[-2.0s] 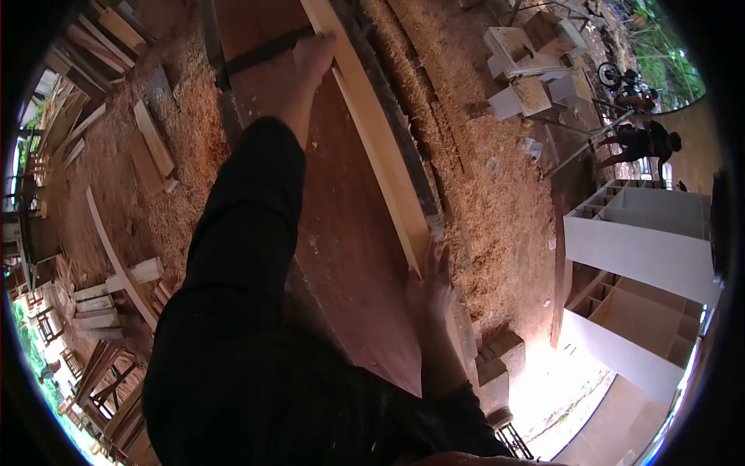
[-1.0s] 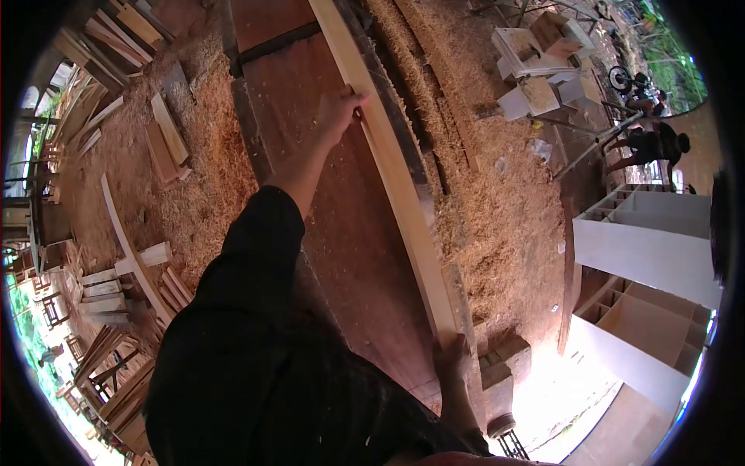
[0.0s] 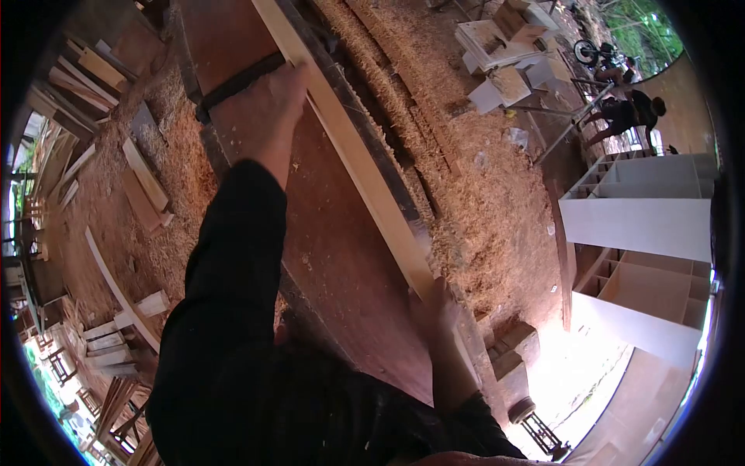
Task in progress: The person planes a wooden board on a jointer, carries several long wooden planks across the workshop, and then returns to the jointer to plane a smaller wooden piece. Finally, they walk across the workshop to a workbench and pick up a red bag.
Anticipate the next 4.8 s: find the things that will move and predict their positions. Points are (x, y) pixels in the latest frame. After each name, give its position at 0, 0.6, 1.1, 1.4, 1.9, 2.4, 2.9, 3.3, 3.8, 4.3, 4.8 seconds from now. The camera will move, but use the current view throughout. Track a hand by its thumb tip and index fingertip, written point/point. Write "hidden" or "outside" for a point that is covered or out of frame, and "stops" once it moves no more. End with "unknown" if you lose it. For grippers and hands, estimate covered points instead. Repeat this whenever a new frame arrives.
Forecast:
long pale wooden plank: (334, 122) (370, 186) (349, 148) (326, 112) (329, 118) (338, 128) (306, 76) (288, 68) (277, 55) (272, 43) (266, 31)
left hand: (309, 66)/(302, 70) (354, 150)/(356, 155) (326, 100)/(327, 104) (303, 61)/(300, 67) (348, 140)/(344, 147) (347, 137)/(348, 145) (308, 75)/(310, 83) (329, 159)/(335, 160) (240, 159)/(244, 150) stops
right hand: (414, 293)/(435, 282) (446, 359)/(464, 352) (431, 333)/(453, 327) (408, 286)/(434, 272) (398, 260)/(427, 234) (404, 268)/(412, 246) (361, 189)/(370, 165) (332, 138)/(338, 112) (305, 88)/(310, 65) (285, 54)/(289, 36) (270, 35)/(278, 17)

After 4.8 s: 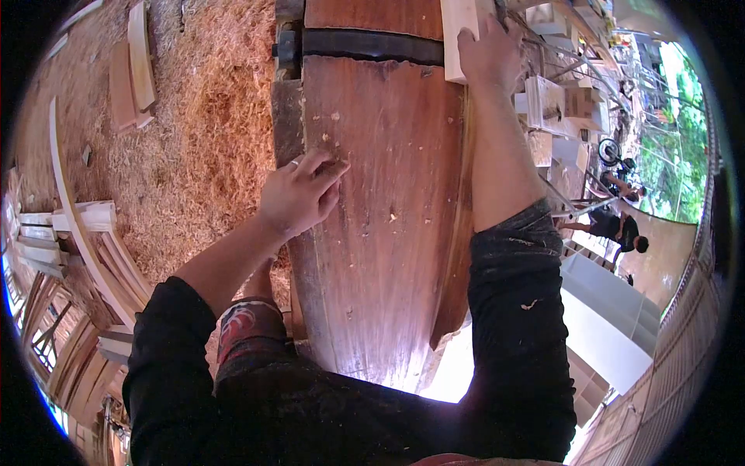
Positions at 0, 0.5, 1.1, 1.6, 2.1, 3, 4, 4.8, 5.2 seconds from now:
long pale wooden plank: (462, 17) outside outside outside (371, 117) (184, 212) (158, 252) (112, 268) (98, 306)
left hand: (333, 185)/(345, 169) (331, 190)/(348, 167) (336, 191)/(345, 170) (321, 176)/(328, 151) (316, 300)/(334, 296) (180, 387)/(201, 391) (132, 354)/(147, 356) (105, 387)/(110, 387) (124, 417)/(129, 415)
right hand: (468, 32)/(489, 18) (465, 8)/outside outside (380, 67)/(417, 23) (316, 388)/(354, 371) (325, 412)/(333, 404) (213, 348)/(222, 356) (116, 177)/(111, 192) (67, 242)/(71, 254)

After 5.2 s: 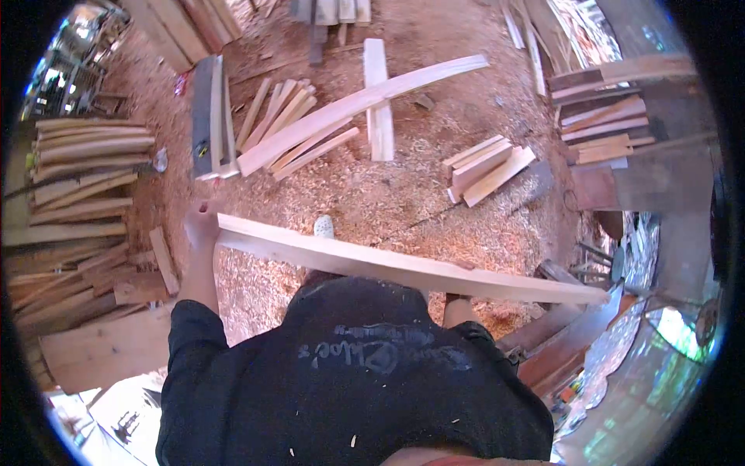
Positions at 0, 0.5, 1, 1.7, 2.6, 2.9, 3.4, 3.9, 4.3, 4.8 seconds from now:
long pale wooden plank: (419, 273) (376, 208) (361, 136) (346, 116) (322, 114) (323, 114) (335, 116) (416, 83) stops
left hand: (211, 204)/(210, 207) (148, 268)/(160, 256) (144, 271)/(153, 276) (172, 213)/(179, 228) (203, 171)/(207, 182) (223, 165)/(225, 169) (235, 166)/(239, 172) (291, 145)/(290, 148) (300, 185)/(298, 179) (417, 186)/(412, 179)
right hand: (481, 272)/(471, 267) (438, 188)/(421, 181) (396, 133)/(375, 133) (378, 103)/(369, 112) (356, 100)/(358, 109) (343, 107)/(349, 115) (332, 129)/(344, 126) (321, 171)/(325, 175) (373, 185)/(375, 189) (454, 220)/(454, 226)

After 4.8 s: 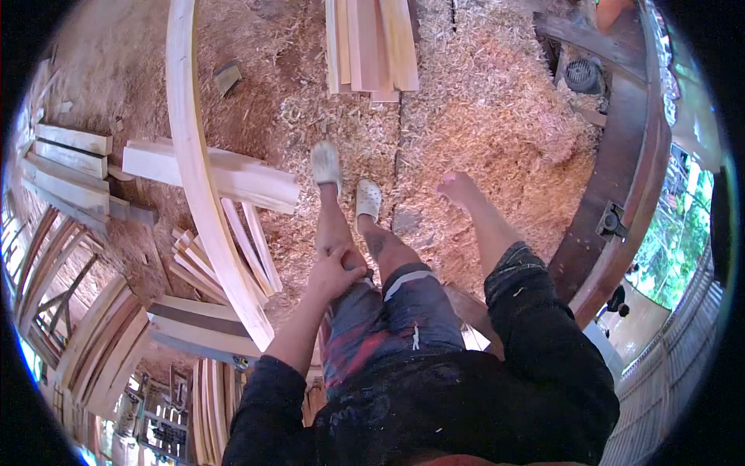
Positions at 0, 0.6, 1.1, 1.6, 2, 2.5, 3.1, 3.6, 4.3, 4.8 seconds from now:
short reddish wooden board: (368, 41) (368, 55) (372, 35) (393, 259) (424, 349) (488, 369) (549, 353) (573, 333) (577, 317) (589, 296)
left hand: (362, 270)/(345, 248) (300, 185)/(297, 182) (318, 194)/(311, 195) (335, 184)/(358, 194) (402, 301)/(415, 292) (521, 356)/(508, 346) (555, 339)/(542, 332) (576, 327)/(574, 319) (587, 309)/(595, 302) (601, 288)/(607, 281)
right hand: (433, 188)/(440, 185) (345, 92)/(375, 71) (379, 76)/(378, 77) (456, 357)/(425, 332) (466, 396)/(461, 384) (476, 404)/(466, 397) (516, 391)/(508, 387) (546, 366)/(541, 363) (552, 351)/(562, 345) (570, 335)/(577, 329)

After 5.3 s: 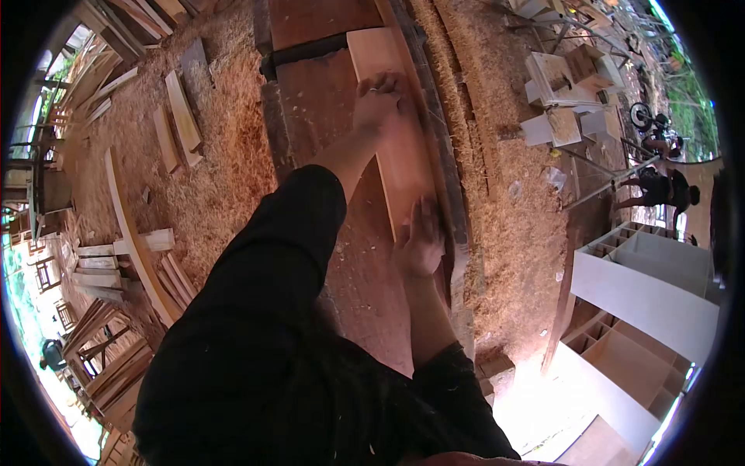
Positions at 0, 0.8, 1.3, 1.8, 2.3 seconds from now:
short reddish wooden board: (396, 126) (391, 117) (384, 95) (383, 85) (378, 72)
left hand: (399, 100)/(400, 83) (397, 89)/(397, 74) (392, 75)/(392, 59) (385, 58)/(387, 43) (380, 43)/(381, 32)
right hand: (409, 222)/(419, 201) (404, 207)/(414, 187) (393, 188)/(406, 167) (383, 164)/(398, 142) (383, 139)/(391, 118)

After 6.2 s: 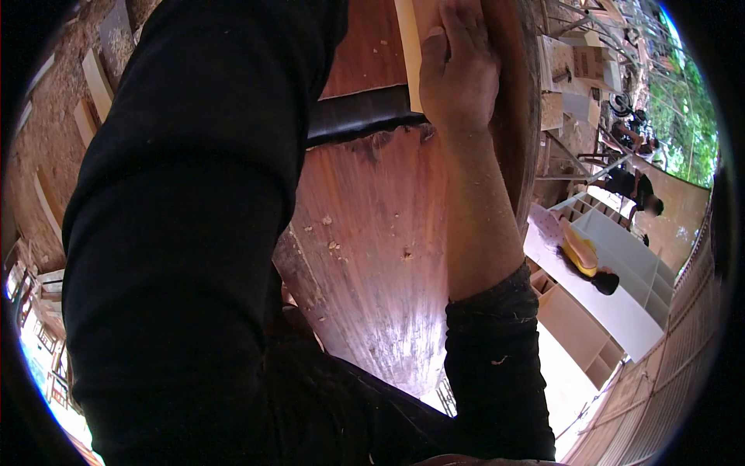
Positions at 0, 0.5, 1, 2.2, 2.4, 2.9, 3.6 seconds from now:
short reddish wooden board: hidden outside outside (374, 401) (388, 392) (414, 375) (471, 346)

